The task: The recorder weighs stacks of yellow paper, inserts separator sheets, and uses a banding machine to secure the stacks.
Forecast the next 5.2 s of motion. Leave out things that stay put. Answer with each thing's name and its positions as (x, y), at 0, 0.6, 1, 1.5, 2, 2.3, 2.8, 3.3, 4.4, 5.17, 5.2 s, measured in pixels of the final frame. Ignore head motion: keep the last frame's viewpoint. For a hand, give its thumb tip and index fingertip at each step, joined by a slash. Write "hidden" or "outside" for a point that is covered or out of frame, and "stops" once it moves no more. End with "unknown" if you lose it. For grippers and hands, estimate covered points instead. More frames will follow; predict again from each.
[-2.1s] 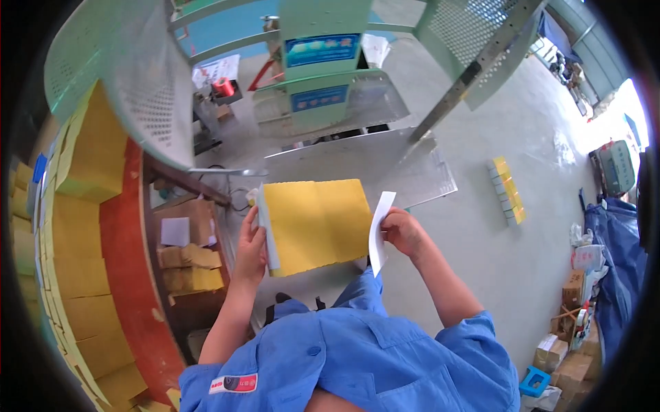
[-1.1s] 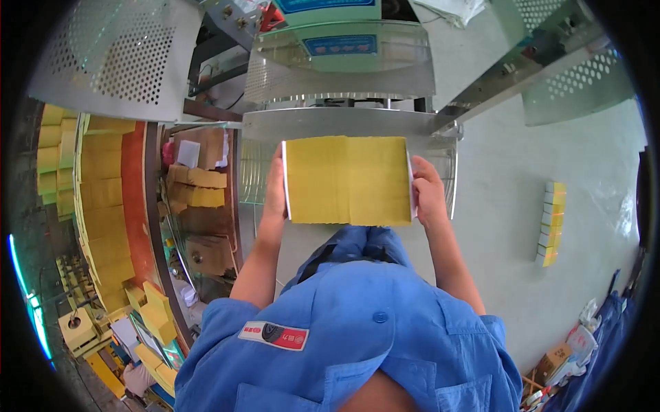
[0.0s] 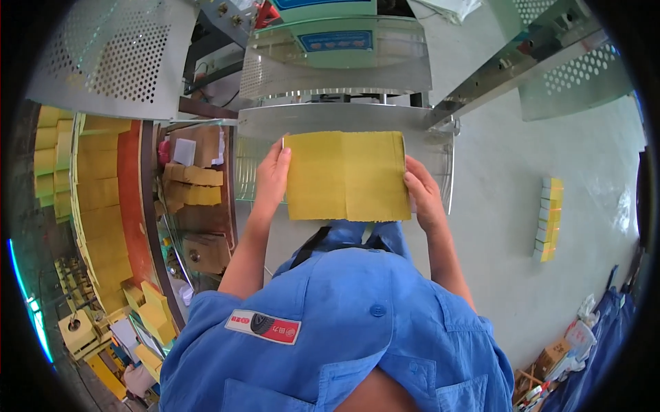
yellow paper stack: (346, 176) (344, 175) (345, 176) (357, 135) (357, 134) (359, 158) (354, 156) (356, 157) (360, 157) (363, 152) (364, 148)
white separator sheet: (284, 144) (289, 156) (293, 163) (297, 172) (291, 161) (295, 144) (290, 135) (292, 135) (301, 156) (311, 152) (311, 148)
left hand: (285, 150)/(288, 140) (280, 153)/(298, 155) (289, 155)/(306, 158) (297, 153)/(309, 142) (290, 147)/(304, 138) (290, 139)/(314, 150) (293, 141)/(308, 155) (291, 144)/(307, 153) (298, 138)/(302, 150) (302, 145)/(321, 138) (302, 140)/(323, 133)
right hand: (406, 175)/(401, 157) (404, 173)/(399, 157) (399, 169)/(391, 164) (411, 153)/(412, 133) (423, 145)/(415, 130) (420, 148)/(410, 147) (417, 149)/(411, 145) (417, 146)/(411, 145) (420, 146)/(412, 144) (422, 144)/(410, 131) (424, 140)/(412, 127)

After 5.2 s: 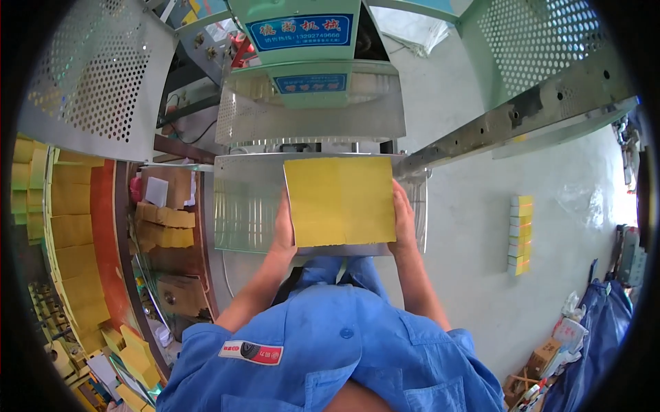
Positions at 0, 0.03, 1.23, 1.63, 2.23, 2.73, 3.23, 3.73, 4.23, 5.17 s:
yellow paper stack: (340, 201) (341, 198) (346, 142) (351, 139) (353, 139) (328, 198) (329, 200) (326, 188) (316, 181) (518, 332)
white separator sheet: (289, 201) (289, 198) hidden hidden hidden hidden hidden (262, 212) hidden hidden
left hand: (280, 195)/(298, 186) (280, 190)/(299, 181) (296, 137)/(312, 133) (299, 136)/(314, 133) (303, 132)/(318, 132) (274, 200)/(273, 196) (274, 197)/(277, 195) (262, 189)/(275, 176) (276, 175)/(286, 168) (517, 304)/(505, 301)
right hand: (398, 191)/(385, 178) (400, 188)/(387, 174) (401, 141)/(389, 131) (399, 139)/(385, 131) (392, 143)/(379, 139) (386, 200)/(382, 197) (384, 186)/(380, 183) (386, 188)/(382, 172) (372, 181)/(373, 166) (509, 333)/(505, 325)

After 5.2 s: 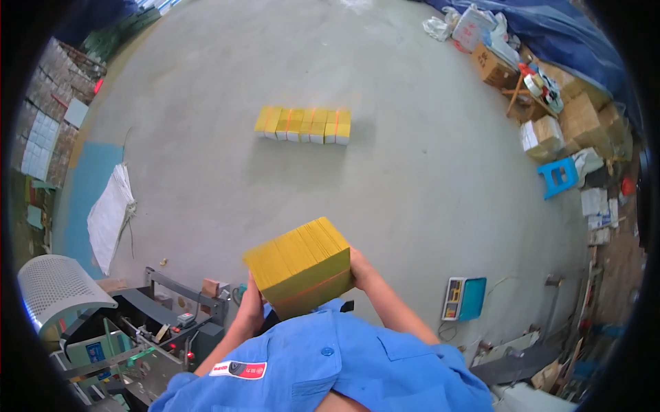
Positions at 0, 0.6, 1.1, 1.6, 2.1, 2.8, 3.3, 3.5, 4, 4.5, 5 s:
yellow paper stack: (300, 267) (348, 116) (371, 126) (362, 127) (362, 126) (362, 126) hidden hidden hidden hidden hidden
left hand: (253, 269)/(267, 265) (307, 125)/(327, 130) (354, 147)/(362, 144) (349, 150)/(356, 152) (346, 152)/(345, 161) (414, 264)/(413, 271) (415, 277)/(419, 274) (403, 312)/(405, 307) (394, 337)/(394, 331) outside outside
right hand: (337, 245)/(326, 245) (376, 118)/(370, 124) (376, 123)/(377, 130) (369, 120)/(370, 125) (377, 128)/(376, 137) (377, 132)/(379, 134) (317, 185)/(315, 186) (307, 221)/(304, 224) (257, 278)/(258, 274) (252, 373)/(254, 370) outside

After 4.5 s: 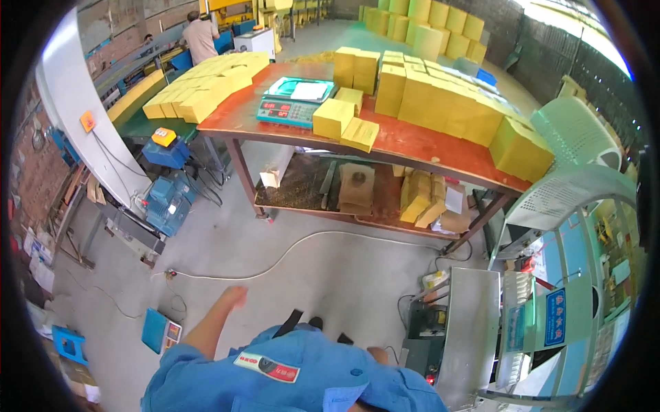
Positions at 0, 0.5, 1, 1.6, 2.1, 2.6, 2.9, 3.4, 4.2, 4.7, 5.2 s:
white separator sheet: (308, 92) (308, 92) (310, 94) (309, 96) (309, 91) (306, 92) (296, 60) (433, 101) (514, 132) (516, 130) (514, 139)
white separator sheet: hidden hidden hidden (319, 98) (314, 93) (317, 94) (330, 82) (448, 141) (467, 158) (489, 172) (498, 172)
left hand: (246, 288)/(246, 295) (320, 106)/(315, 105) (321, 100)/(313, 96) (304, 96)/(306, 92) (312, 87)/(310, 90) (307, 92)/(306, 90) (291, 65)/(282, 49) (415, 91)/(418, 89) (508, 125)/(499, 114) (511, 117)/(510, 113) (517, 134)/(516, 132)
right hand: (370, 349)/(368, 349) (399, 268)/(395, 268) (388, 164)/(382, 162) (328, 98)/(327, 98) (321, 93)/(316, 90) (320, 90)/(319, 94) (343, 82)/(345, 86) (457, 143)/(458, 150) (473, 165)/(475, 168) (495, 180)/(497, 175) (505, 180)/(506, 181)

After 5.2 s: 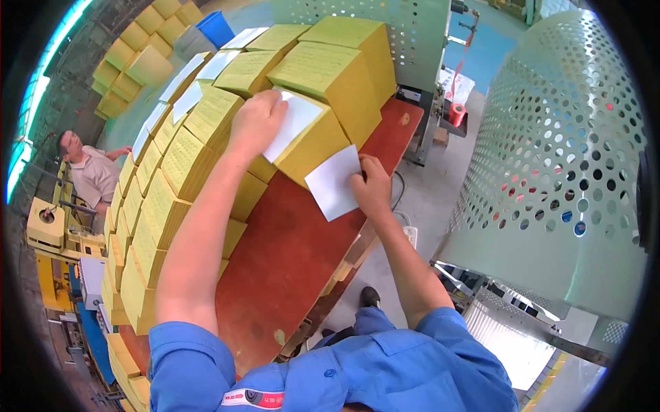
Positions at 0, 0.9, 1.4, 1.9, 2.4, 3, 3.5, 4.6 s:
yellow paper stack: (306, 139) (306, 276) (466, 352) (489, 344) (488, 347) (499, 354) (497, 353) (531, 329)
white separator sheet: (291, 124) (278, 276) hidden hidden hidden hidden hidden hidden
white separator sheet: (336, 182) (365, 292) (501, 372) (528, 359) (516, 352) hidden hidden hidden
left hand: (282, 104)/(277, 96) (274, 274)/(263, 239) (450, 358)/(459, 336) (467, 338)/(469, 327) (474, 343)/(480, 340) (485, 348)/(488, 339) (482, 345)/(483, 337) (508, 339)/(510, 325)
right hand: (359, 179)/(360, 171) (370, 306)/(368, 298) (507, 382)/(509, 369) (531, 363)/(527, 355) (519, 357)/(527, 342) (537, 365)/(532, 354) (532, 366)/(528, 355) (548, 353)/(552, 346)

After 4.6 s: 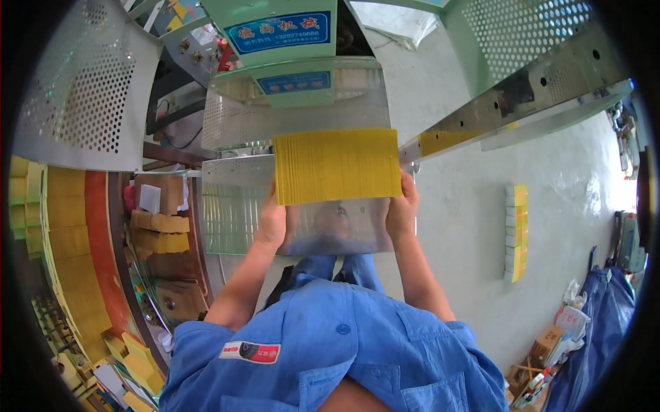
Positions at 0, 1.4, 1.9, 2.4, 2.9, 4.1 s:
yellow paper stack: (337, 166) (326, 137) (327, 137) (328, 138) (308, 139) (299, 203)
left hand: (276, 192)/(282, 175) (269, 134)/(280, 122) (281, 138)/(285, 125) (284, 141)/(290, 136) (271, 130)/(282, 125) (251, 200)/(260, 197)
right hand: (388, 181)/(389, 169) (380, 132)/(376, 116) (381, 133)/(374, 120) (375, 133)/(370, 118) (349, 131)/(352, 119) (352, 215)/(349, 216)

